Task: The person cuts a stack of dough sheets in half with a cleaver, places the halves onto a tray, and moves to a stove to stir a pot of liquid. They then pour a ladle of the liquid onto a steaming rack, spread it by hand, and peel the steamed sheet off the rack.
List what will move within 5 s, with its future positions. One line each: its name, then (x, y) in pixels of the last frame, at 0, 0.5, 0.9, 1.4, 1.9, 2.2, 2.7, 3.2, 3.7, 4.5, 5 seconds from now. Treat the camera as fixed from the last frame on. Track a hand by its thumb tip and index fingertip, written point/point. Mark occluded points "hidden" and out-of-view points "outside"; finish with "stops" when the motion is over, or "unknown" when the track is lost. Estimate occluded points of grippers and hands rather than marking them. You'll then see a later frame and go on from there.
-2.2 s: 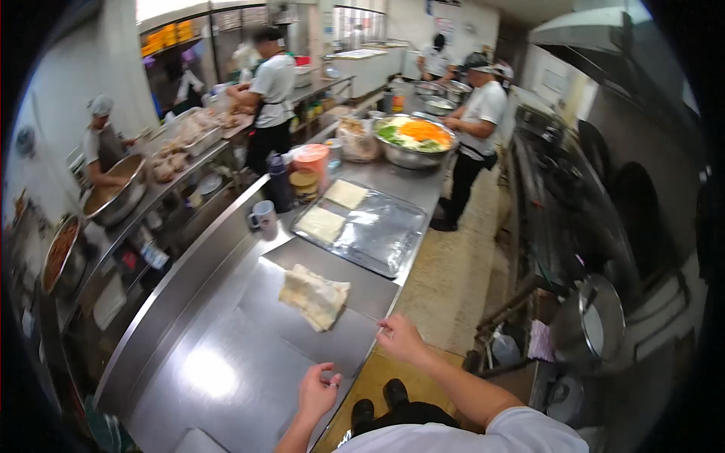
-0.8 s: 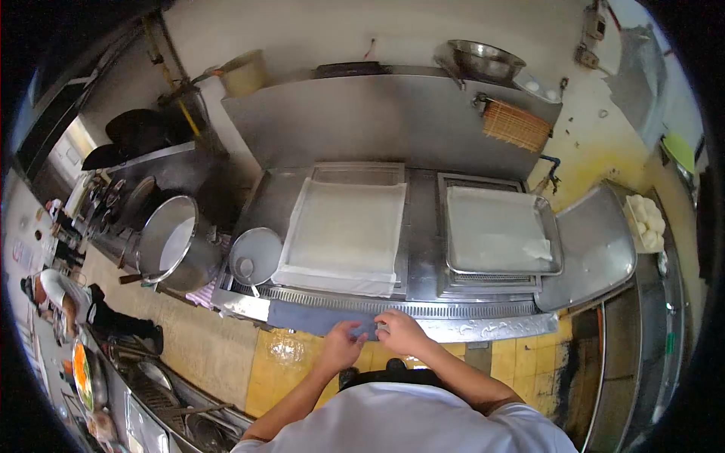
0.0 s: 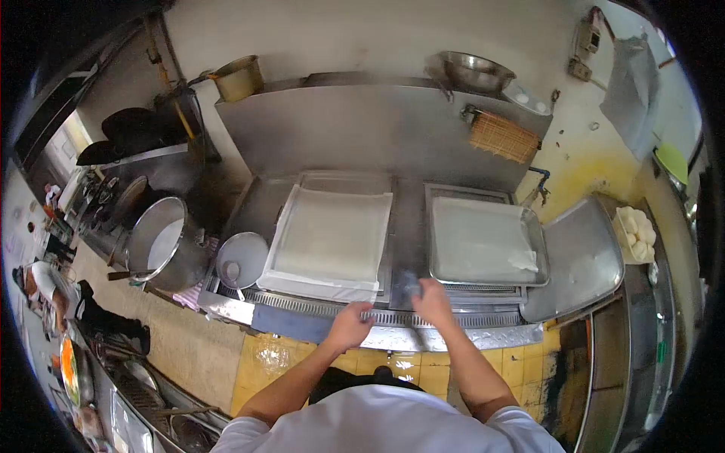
white steaming cloth with rice sheet: (332, 241) (332, 241) (332, 241) (332, 241) (310, 226) (290, 245) (190, 379) hidden hidden outside outside
left hand: (375, 319)/(369, 307) (340, 261)/(336, 253) (284, 199)/(285, 198) (292, 182)/(291, 181) (261, 183)/(260, 181) (207, 235)/(204, 233) (133, 430)/(132, 430) unknown
right hand: (415, 295)/(422, 282) (425, 253)/(435, 253) (392, 203)/(396, 204) (393, 193)/(395, 194) (390, 186)/(390, 184) (367, 190)/(368, 187) (168, 282)/(162, 283) unknown

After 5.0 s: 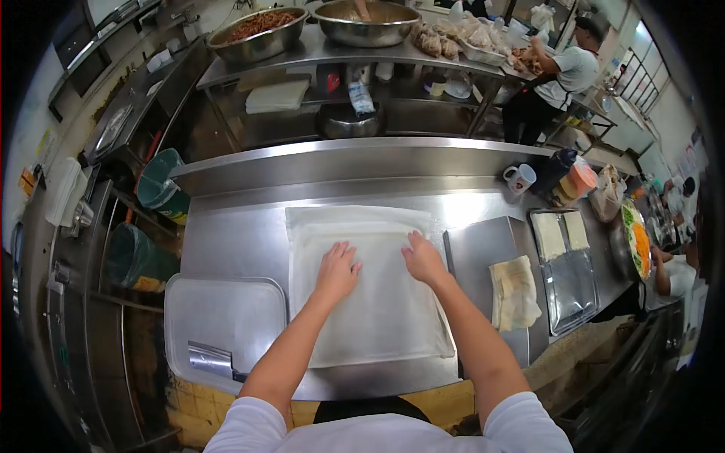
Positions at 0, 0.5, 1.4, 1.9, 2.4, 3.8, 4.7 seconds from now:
white steaming cloth with rice sheet: (369, 288) (364, 290) (367, 302) (366, 309) (360, 308) (386, 340) (386, 340)
left hand: (357, 265)/(352, 249) (357, 255)/(350, 232) (282, 278)/(287, 266) (313, 289)/(314, 271) (300, 282)/(300, 277) (400, 436)/(409, 425) outside
right hand: (402, 250)/(411, 235) (365, 246)/(381, 232) (436, 264)/(436, 259) (330, 275)/(330, 257) (344, 278)/(344, 248) (416, 437)/(430, 427) outside

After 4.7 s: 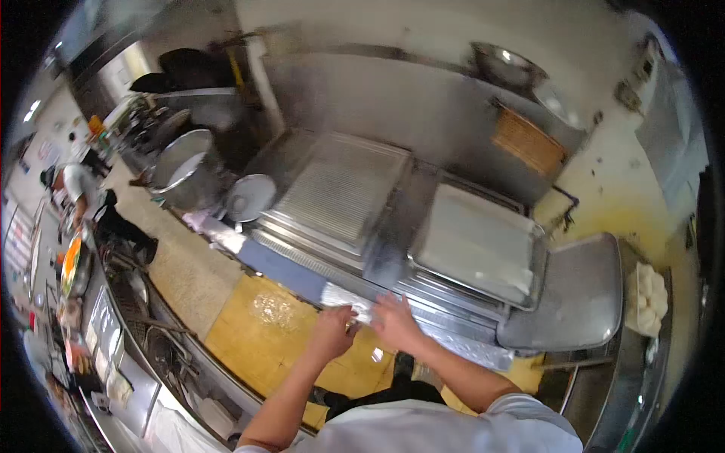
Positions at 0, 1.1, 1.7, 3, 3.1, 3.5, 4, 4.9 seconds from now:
wet white steaming cloth: (478, 240) (496, 228) (491, 231) (489, 241) (489, 244) (520, 235) (557, 211) (465, 258)
left hand: (358, 326)/(354, 316) (451, 244)/(448, 241) (438, 256)/(437, 255) (448, 213)/(448, 213) (445, 215)/(448, 214) (454, 194)/(458, 188) (469, 134)/(467, 124) (412, 257)/(409, 258)
right hand: (374, 324)/(374, 310) (515, 267)/(516, 264) (510, 275)/(510, 271) (521, 256)/(522, 257) (526, 257)/(526, 258) (568, 235)/(569, 238) (625, 200)/(621, 194) (489, 263)/(486, 261)

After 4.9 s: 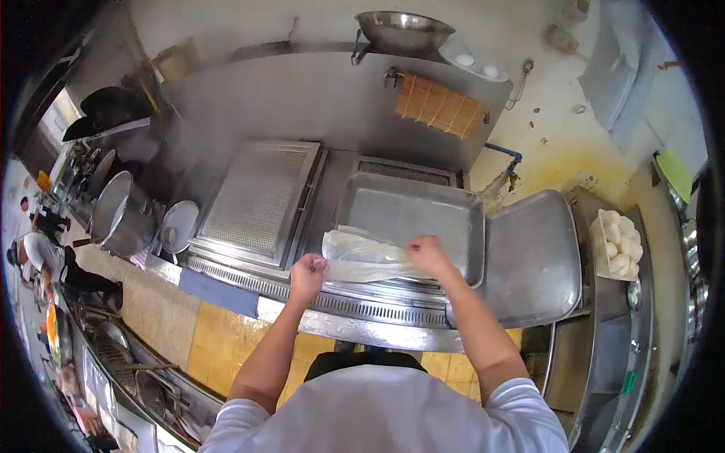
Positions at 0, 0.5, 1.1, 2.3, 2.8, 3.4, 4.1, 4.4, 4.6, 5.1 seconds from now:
wet white steaming cloth: (372, 256) (367, 255) (377, 258) (401, 186) (248, 137) (138, 180) (207, 248) (229, 250) (234, 240) (250, 218)
left hand: (324, 261)/(322, 261) (323, 268)/(321, 269) (324, 266)/(322, 266) (262, 124)/(261, 131) (107, 102)/(112, 101) (78, 152)/(80, 149) (168, 214)/(170, 215) (191, 215)/(190, 215) (196, 199)/(195, 200) (218, 163)/(216, 164)
right hand: (411, 250)/(409, 248) (374, 265)/(374, 266) (432, 241)/(433, 238) (535, 141)/(529, 142) (448, 12)/(451, 19) (147, 129)/(159, 127) (262, 248)/(262, 248) (281, 236)/(285, 236) (288, 219)/(291, 220) (308, 178)/(317, 180)

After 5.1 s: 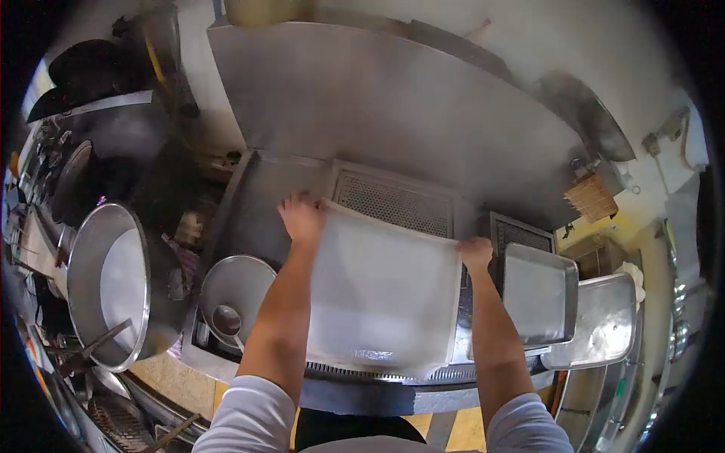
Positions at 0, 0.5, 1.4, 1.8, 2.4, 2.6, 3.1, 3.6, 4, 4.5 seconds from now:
wet white steaming cloth: (383, 294) (382, 282) (373, 281) (380, 276) (392, 288) (396, 289) (390, 283) (394, 290) (385, 294) (370, 299)
left hand: (319, 203)/(314, 202) (325, 183)/(325, 177) (321, 204)/(325, 188) (317, 205)/(325, 188) (316, 351)/(322, 334) (347, 346)/(351, 330) (387, 371)/(389, 360) (361, 377)/(364, 366) (300, 362)/(301, 351) (323, 379)/(323, 367)
right hand: (462, 244)/(468, 245) (464, 223)/(466, 225) (328, 198)/(323, 195) (299, 350)/(301, 342) (437, 356)/(438, 352) (454, 333)/(451, 330) (454, 227)/(465, 212) (447, 335)/(466, 304) (373, 319)/(373, 316) (376, 342)/(381, 338)

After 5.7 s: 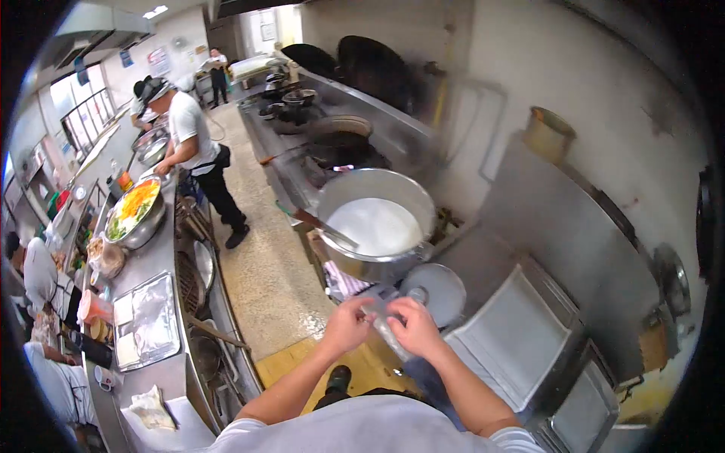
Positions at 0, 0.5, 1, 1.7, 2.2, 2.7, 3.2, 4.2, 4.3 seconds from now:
long metal ladle with wooden handle: (324, 228) (323, 218) (396, 237) (377, 246) (412, 245) (391, 238) (396, 251) (383, 253) (382, 248)
left hand: (374, 316)/(370, 303) (282, 237)/(281, 227) (337, 250)/(334, 241) (342, 249)/(339, 245) stops
right hand: (390, 323)/(391, 304) (302, 217)/(293, 208) (398, 246)/(401, 247) (379, 265)/(384, 257) (417, 237)/(424, 242) (394, 265)/(402, 259) (394, 241)/(401, 247) (382, 257)/(389, 265) (385, 256)/(391, 268)

